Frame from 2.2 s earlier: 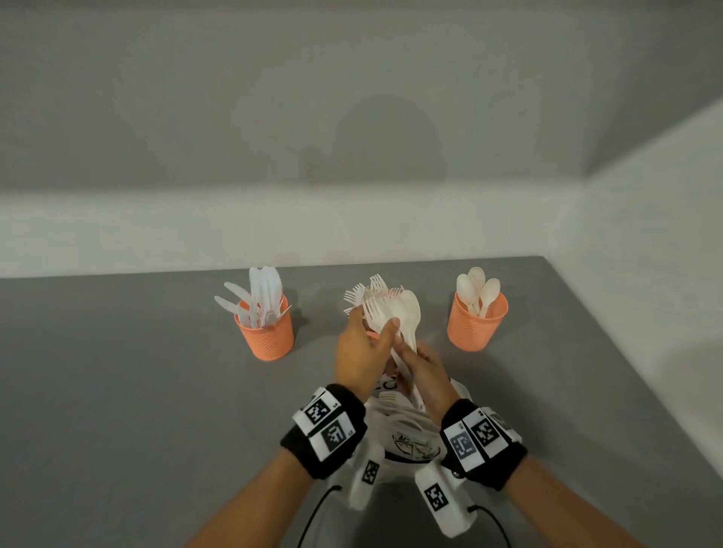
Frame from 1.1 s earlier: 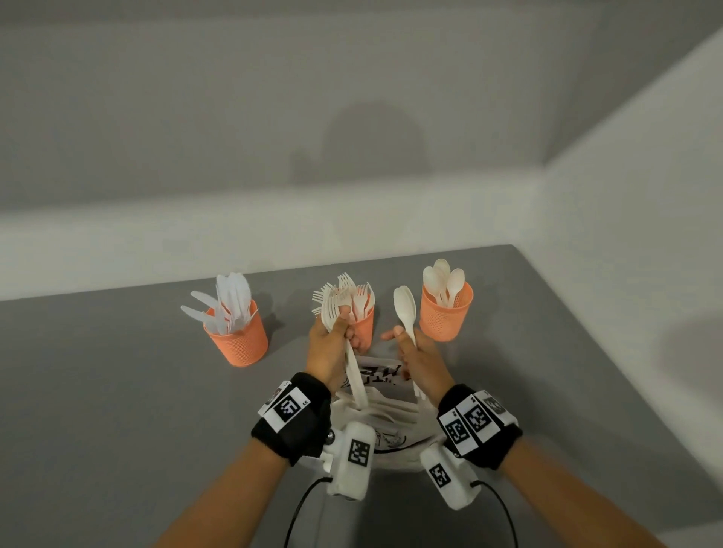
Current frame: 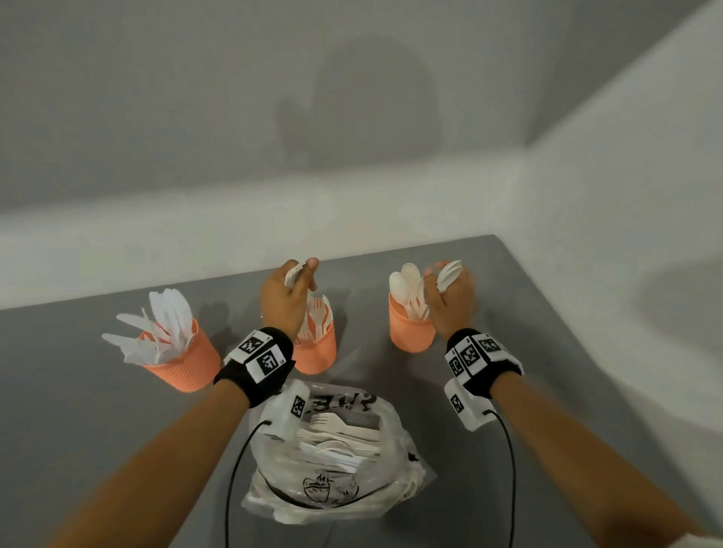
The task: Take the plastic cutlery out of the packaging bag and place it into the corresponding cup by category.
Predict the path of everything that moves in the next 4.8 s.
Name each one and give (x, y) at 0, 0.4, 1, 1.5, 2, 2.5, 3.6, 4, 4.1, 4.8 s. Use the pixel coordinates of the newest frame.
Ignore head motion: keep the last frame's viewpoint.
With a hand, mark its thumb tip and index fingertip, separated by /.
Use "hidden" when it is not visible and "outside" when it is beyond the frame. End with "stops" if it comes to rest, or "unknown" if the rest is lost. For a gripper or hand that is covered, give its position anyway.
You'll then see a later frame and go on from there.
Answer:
printed plastic packaging bag: (333, 454) (333, 454) (333, 454) (333, 454) (320, 456) (318, 456) (312, 484) (305, 502) stops
small bunch of white plastic forks: (298, 282) (302, 305) hidden hidden hidden hidden hidden hidden hidden hidden
small bunch of white plastic spoons: (443, 282) (434, 299) hidden hidden hidden hidden hidden hidden hidden hidden
bunch of white cutlery, mostly forks: hidden hidden hidden hidden (313, 428) (317, 418) (322, 407) (331, 358) stops
left hand: (311, 255)/(312, 286) (311, 280)/(312, 293) (335, 291)/(301, 277) (308, 327)/(299, 347) (269, 426)/(280, 408) (263, 417)/(278, 397) (262, 380)/(284, 403) (236, 370)/(262, 379) (251, 368)/(278, 382) (316, 408)/(332, 402)
right hand: (430, 268)/(431, 276) (423, 298)/(433, 292) (398, 282)/(425, 256) (313, 431)/(317, 428) (324, 450)/(337, 430) (324, 443)/(335, 425) (316, 435)/(312, 410) (302, 346)/(308, 338) (297, 333)/(305, 332) (297, 361)/(301, 360)

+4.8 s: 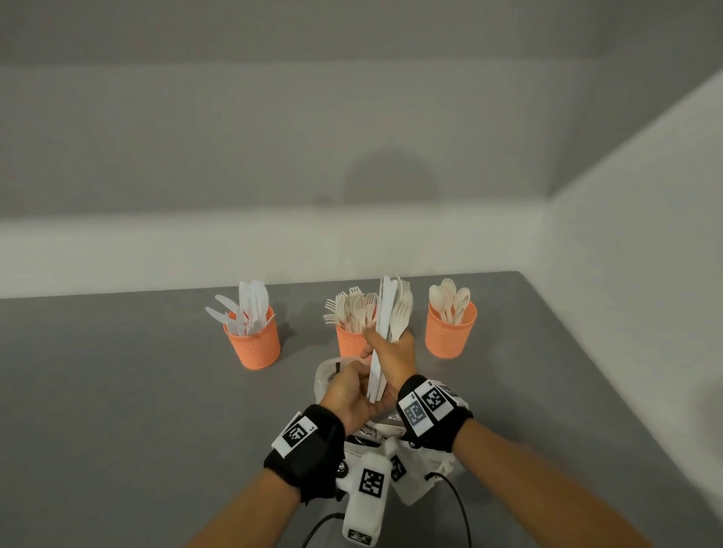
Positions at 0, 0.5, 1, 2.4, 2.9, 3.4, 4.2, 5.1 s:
bunch of white cutlery, mostly forks: (387, 330) (378, 326) (398, 331) (381, 348) (384, 343) (374, 338) (362, 338) (360, 341)
bunch of white plastic knives: hidden hidden hidden (357, 356) (303, 332) (207, 272) (232, 292) (241, 302)
left hand: (375, 371)/(390, 366) (390, 369)/(382, 382) (381, 347)/(371, 367) (353, 331)/(364, 331) (305, 303)/(312, 314) (198, 231)/(211, 265) (243, 274)/(226, 261) (245, 275)/(247, 278)
right hand: (364, 332)/(369, 330) (350, 342)/(349, 345) (372, 332)/(371, 333) (357, 346)/(347, 345) (363, 343)/(353, 348) (356, 330)/(349, 337) (349, 329)/(337, 338) (346, 332)/(336, 340)

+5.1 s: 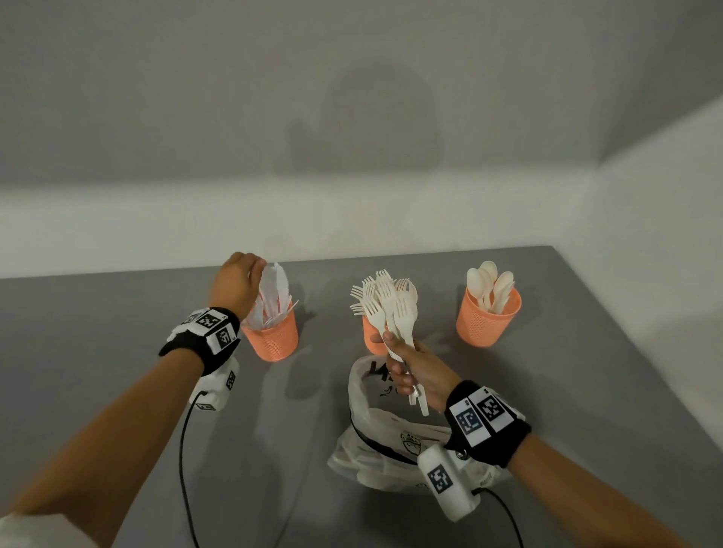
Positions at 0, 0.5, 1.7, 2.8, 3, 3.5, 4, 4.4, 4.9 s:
bunch of white cutlery, mostly forks: (400, 341) (408, 340) (430, 362) (443, 353) (439, 350) (401, 350) (443, 326) (383, 289) (379, 266)
white plastic spoon: hidden hidden hidden hidden hidden (456, 344) (467, 327) (568, 289) (547, 274)
left hand: (258, 260)/(260, 263) (309, 247)/(321, 241) (430, 327)/(437, 329) (466, 335)/(447, 327) (461, 334)/(450, 331) (401, 318)/(414, 326) (465, 321)/(463, 327) (385, 247)/(394, 268) (374, 230)/(381, 252)
right hand: (384, 331)/(370, 339) (398, 322)/(377, 329) (423, 354)/(401, 362) (436, 358)/(443, 380) (432, 367)/(457, 388) (450, 340)/(445, 363) (454, 333)/(447, 317) (567, 252)/(563, 274) (563, 243)/(545, 264)

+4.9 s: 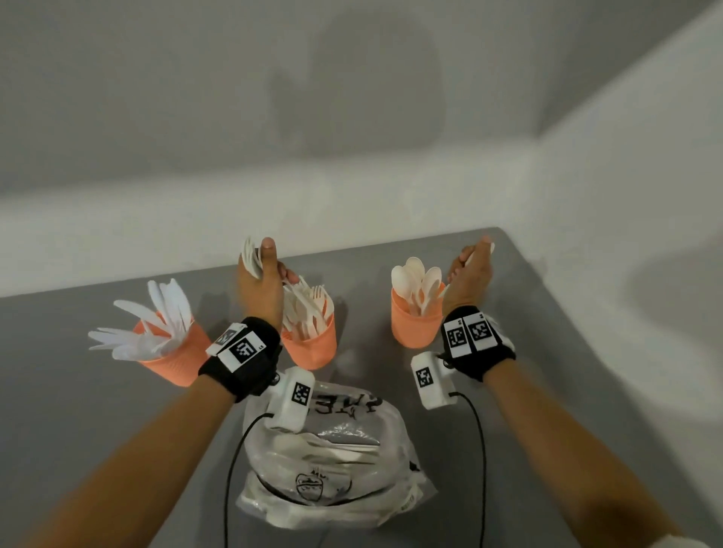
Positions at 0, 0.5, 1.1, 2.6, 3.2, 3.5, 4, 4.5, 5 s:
printed plastic packaging bag: (333, 458) (333, 458) (333, 458) (319, 467) (308, 467) (306, 471) (306, 474) (309, 465) (318, 454)
bunch of white cutlery, mostly forks: (276, 278) (297, 293) hidden hidden hidden hidden hidden hidden hidden
white plastic spoon: (465, 271) (431, 283) hidden hidden hidden hidden hidden hidden hidden
bunch of white cutlery, mostly spoons: hidden hidden hidden hidden (308, 431) (303, 440) (308, 440) (311, 419) (311, 416)
left hand: (263, 237)/(278, 260) (301, 276)/(296, 257) (317, 292)/(295, 266) (282, 440)/(283, 417) (258, 425)/(286, 400) (256, 434)/(279, 405) (261, 433)/(283, 403) (257, 424)/(276, 392) (263, 419)/(274, 388)
right hand: (481, 236)/(464, 260) (434, 276)/(426, 257) (400, 279)/(417, 255) (329, 473)/(334, 452) (315, 460)/(315, 438) (319, 462)/(318, 442) (323, 469)/(330, 445) (314, 460)/(319, 423) (313, 458)/(316, 415)

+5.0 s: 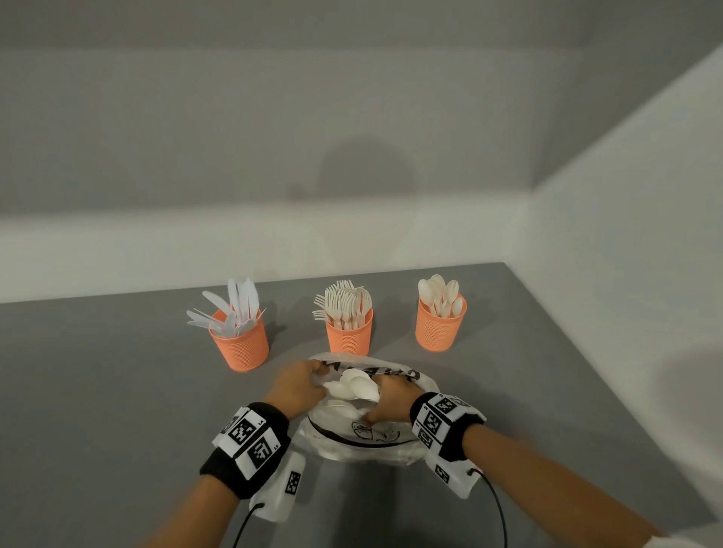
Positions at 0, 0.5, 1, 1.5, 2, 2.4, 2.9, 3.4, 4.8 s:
bunch of white cutlery, mostly spoons: (357, 388) (368, 370) (388, 311) (378, 322) (347, 343) (356, 342) (347, 346) (349, 347) (358, 349)
white plastic knife: hidden hidden hidden hidden hidden hidden (345, 324) (209, 232) hidden
left hand: (320, 386)/(326, 365) (324, 379)/(331, 367) (325, 337)/(346, 347) (358, 330)/(374, 356) (357, 316)/(366, 328) (347, 292)/(356, 299) (333, 284)/(332, 291) (167, 182)/(176, 187) (346, 308)/(353, 297)
right hand: (360, 419)/(360, 390) (347, 385)/(353, 369) (361, 299)/(376, 317) (348, 328)/(355, 322) (330, 365)/(330, 363) (332, 348)/(334, 371) (327, 344)/(327, 365) (335, 333)/(332, 358) (349, 338)/(329, 354)

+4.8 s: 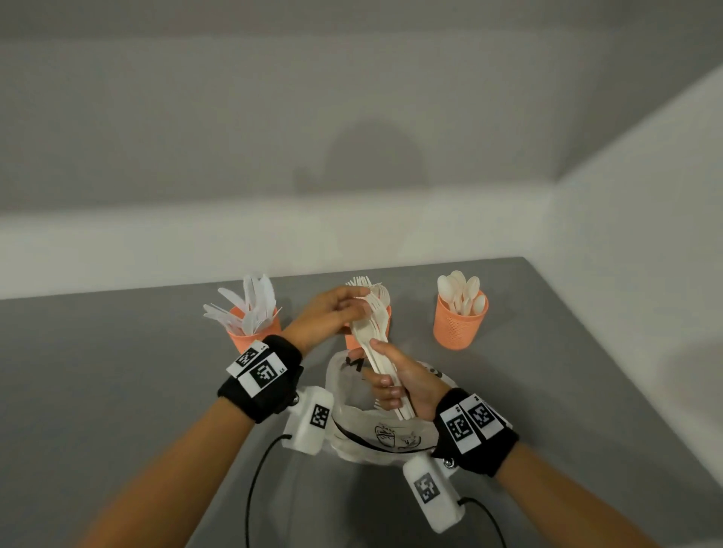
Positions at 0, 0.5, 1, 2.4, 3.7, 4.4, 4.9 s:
bunch of white cutlery, mostly spoons: (378, 350) (406, 371) (439, 354) (511, 267) hidden hidden hidden
few white plastic forks: (371, 325) (391, 303) (363, 287) hidden hidden hidden hidden
bunch of mixed white plastic cutlery: hidden (393, 411) (393, 411) (393, 411) (393, 411) (373, 415) (369, 394)
left hand: (366, 307)/(372, 295) (365, 261)/(373, 264) (353, 263)/(357, 260) (354, 384)/(367, 371) (353, 397)/(342, 369) (348, 406)/(348, 367) (337, 398)/(334, 365)
right hand: (369, 339)/(349, 355) (395, 357)/(376, 372) (434, 337)/(413, 350) (496, 248)/(494, 277) (380, 329)/(371, 330) (369, 430)/(377, 409) (377, 423)/(369, 409)

